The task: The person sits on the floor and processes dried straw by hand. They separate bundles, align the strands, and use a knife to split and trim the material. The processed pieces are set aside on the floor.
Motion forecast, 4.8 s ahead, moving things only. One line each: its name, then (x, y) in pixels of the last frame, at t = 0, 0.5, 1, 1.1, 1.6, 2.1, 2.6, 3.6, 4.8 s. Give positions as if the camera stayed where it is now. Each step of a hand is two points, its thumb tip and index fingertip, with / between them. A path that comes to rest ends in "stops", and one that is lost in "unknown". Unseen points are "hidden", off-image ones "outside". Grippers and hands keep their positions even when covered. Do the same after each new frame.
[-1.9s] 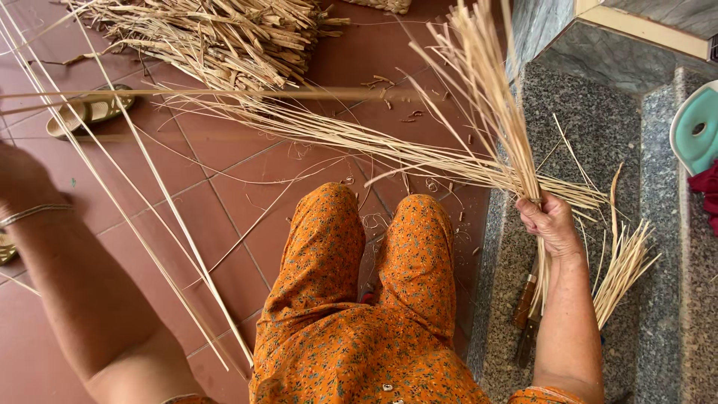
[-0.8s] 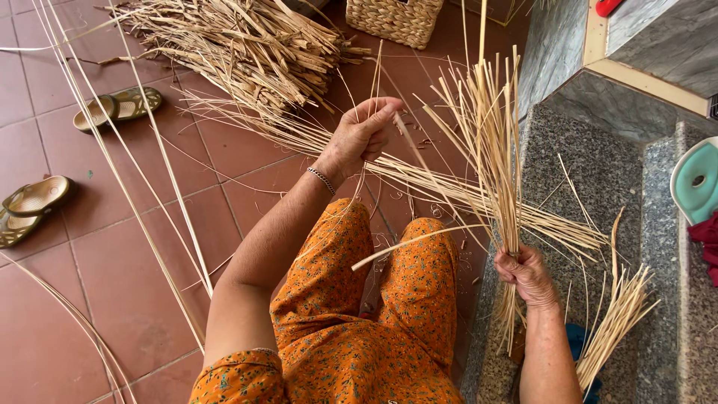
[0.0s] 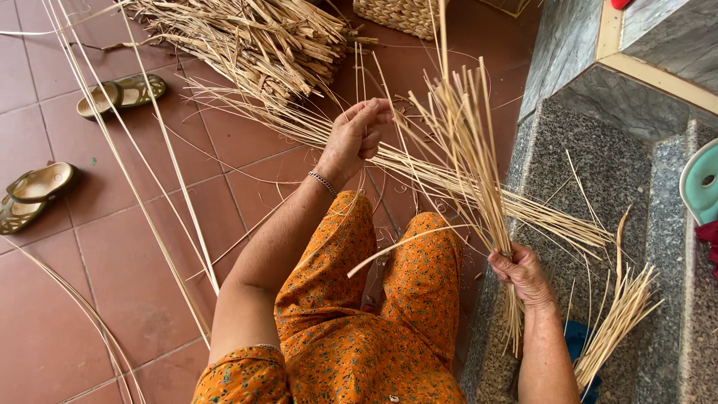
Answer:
loose bundle of cut straw: (485, 196) (473, 193) (451, 194) (452, 194) (502, 185) (513, 186) (471, 196) (598, 275) hidden
small bunch of thin straw strands: (362, 112) (329, 125) (345, 58) (350, 58) (232, 103) (204, 64) (366, 40) (268, 116) hidden
left hand: (374, 106)/(384, 109) (328, 87)/(331, 98) (365, 61)/(366, 61) (370, 63)/(372, 69) (157, 19)/(172, 34) outside (390, 46)/(386, 47) (260, 18)/(272, 28) outside
right hand: (493, 258)/(493, 260) (493, 255)/(491, 253) (484, 257)/(486, 256) (484, 257)/(486, 255) (510, 254)/(512, 256) (519, 248)/(522, 246) (498, 250)/(503, 249) (594, 291)/(581, 285) unknown

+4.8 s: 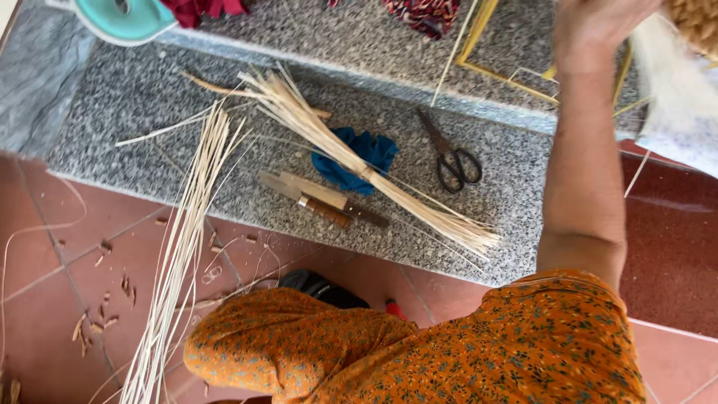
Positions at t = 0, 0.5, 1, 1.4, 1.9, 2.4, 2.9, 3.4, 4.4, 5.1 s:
small bunch of thin straw strands: hidden hidden outside (68, 253) outside (136, 226) (230, 221) (206, 231) (243, 201) (372, 165)
left hand: (301, 73)/(289, 56) outside outside outside unknown

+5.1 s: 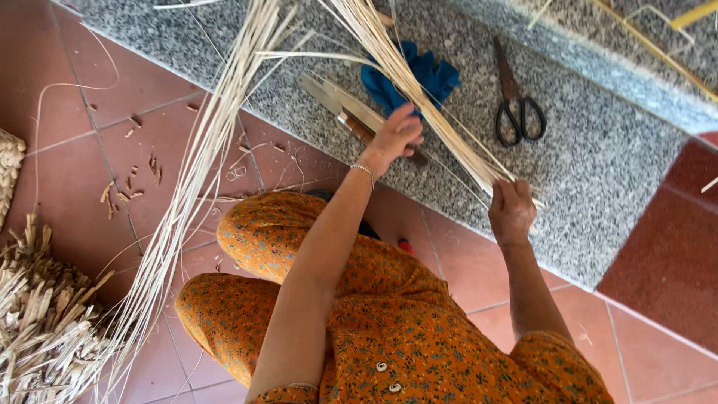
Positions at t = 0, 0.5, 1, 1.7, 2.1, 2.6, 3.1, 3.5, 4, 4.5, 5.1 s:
small bunch of thin straw strands: (409, 95) (413, 99) (413, 110) hidden hidden hidden hidden hidden hidden hidden hidden
tied bundle of straw: (417, 95) (417, 95) (417, 95) (417, 95) (420, 95) (423, 137) (431, 117) (497, 84) (445, 81) stops
knife with flat dark handle: (365, 114) (365, 114) (365, 114) (365, 114) (365, 114) (365, 114) (365, 114) (365, 114) (365, 114) (323, 115) (23, 349)
left hand: (420, 124)/(411, 106) (410, 121)/(397, 109) (396, 124)/(394, 119) (397, 130)/(392, 123) (393, 108)/(376, 98) (342, 54)/(340, 61) (348, 44)/(349, 45) (305, 62)/(301, 49) (210, 117)/(213, 111) (143, 222)/(142, 215) (223, 230)/(223, 225)
right hand: (497, 184)/(496, 186) (487, 189)/(487, 184) (484, 173)/(487, 170) (419, 152)/(455, 106) (436, 115)/(437, 101) (467, 155)/(469, 128) (464, 134)/(471, 119) (495, 93)/(508, 82) (441, 113)/(450, 103) (400, 128)/(399, 109) (298, 125)/(298, 123)

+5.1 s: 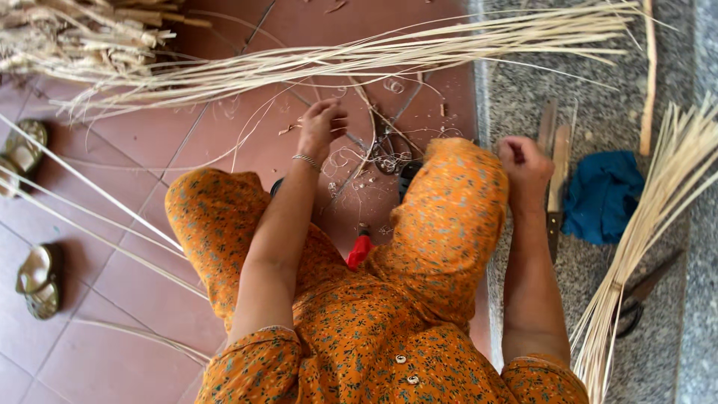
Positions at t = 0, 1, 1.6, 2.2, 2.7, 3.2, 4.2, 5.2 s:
bunch of long straw strips: (348, 62) (348, 62) (342, 57) (350, 61) (339, 68) (374, 60) stops
single long straw strip: hidden (479, 35) outside outside (425, 11) outside (351, 54) (349, 49)
knife with round brown wooden handle: (546, 129) (546, 129) (546, 129) (546, 129) (546, 129) (546, 129) (553, 144) (527, 174)
left hand: (336, 107)/(338, 102) (336, 103)/(322, 75) (283, 87)/(280, 90) (309, 45)/(294, 31) (282, 98)/(278, 95) (131, 66)/(131, 63) (272, 75)/(273, 74) (263, 79)/(262, 74)
right hand: (505, 144)/(506, 143) (440, 44)/(435, 52) outside outside outside unknown

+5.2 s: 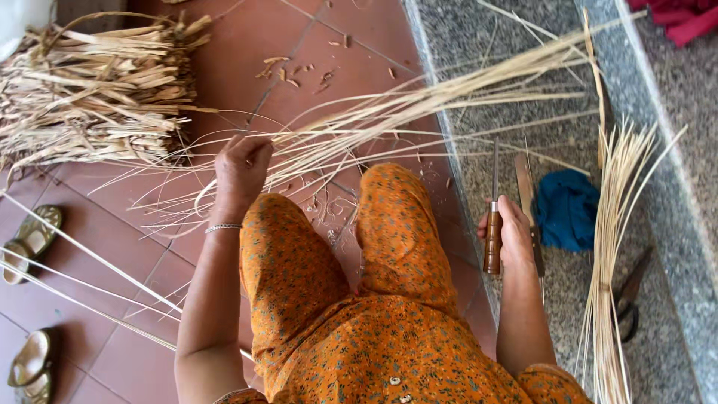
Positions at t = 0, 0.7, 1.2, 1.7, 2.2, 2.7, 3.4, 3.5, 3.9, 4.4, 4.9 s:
single long straw strip: (337, 118) (290, 183) (318, 156) (305, 163) (317, 195) (355, 165) (333, 162) (332, 166) (328, 169) (299, 224) (373, 240)
knife with round brown wooden handle: (495, 208) (352, 180) (368, 179) (388, 171) (403, 166) (382, 172) (408, 142) (409, 141) (411, 146) (433, 141) (586, 132)
left hand: (268, 144)/(267, 141) (268, 207)/(265, 199) (295, 180)/(292, 167) (263, 196)/(260, 188) (252, 234)/(249, 230) (346, 179)/(343, 172) (303, 214)/(302, 208) (300, 217)/(299, 209) (277, 200)/(282, 190) (185, 168)/(187, 162) (100, 140)/(103, 137)
right hand: (504, 196)/(490, 200) (350, 171)/(334, 143) (366, 169)/(345, 141) (382, 154)/(359, 148) (402, 147)/(375, 129) (379, 165)/(359, 132) (414, 120)/(400, 88) (414, 121)/(397, 89) (414, 123)/(396, 97) (435, 121)/(427, 100) (617, 100)/(620, 69)

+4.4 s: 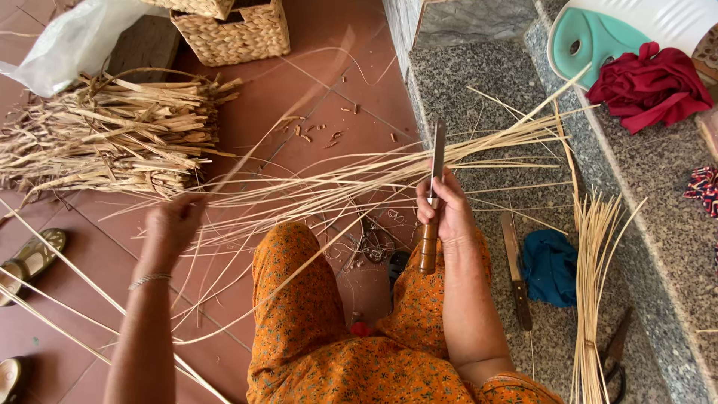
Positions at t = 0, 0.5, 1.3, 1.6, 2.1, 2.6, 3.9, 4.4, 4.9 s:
single long straw strip: (303, 267) (374, 288) (340, 241) (361, 237) (318, 200) (333, 202) (322, 209) (338, 207) (345, 202)
knife with round brown wooden handle: (433, 200) (569, 203) (468, 188) (465, 175) (355, 227) (333, 246) (365, 222) (344, 244) (349, 233)
left hand: (203, 206)/(206, 201) (131, 176)/(134, 174) (352, 205)/(365, 199) (325, 278)/(324, 251) (297, 225)/(298, 226) (307, 239)/(307, 235) (307, 238)/(303, 239) (316, 245)/(310, 243) (317, 243)/(311, 240)
right hand: (435, 182)/(429, 164) (592, 178)/(592, 154) (474, 165)/(474, 142) (468, 150)/(472, 130) (346, 215)/(333, 195) (325, 240)/(314, 225) (360, 219)/(343, 185) (338, 242)/(324, 216) (342, 230)/(334, 219)

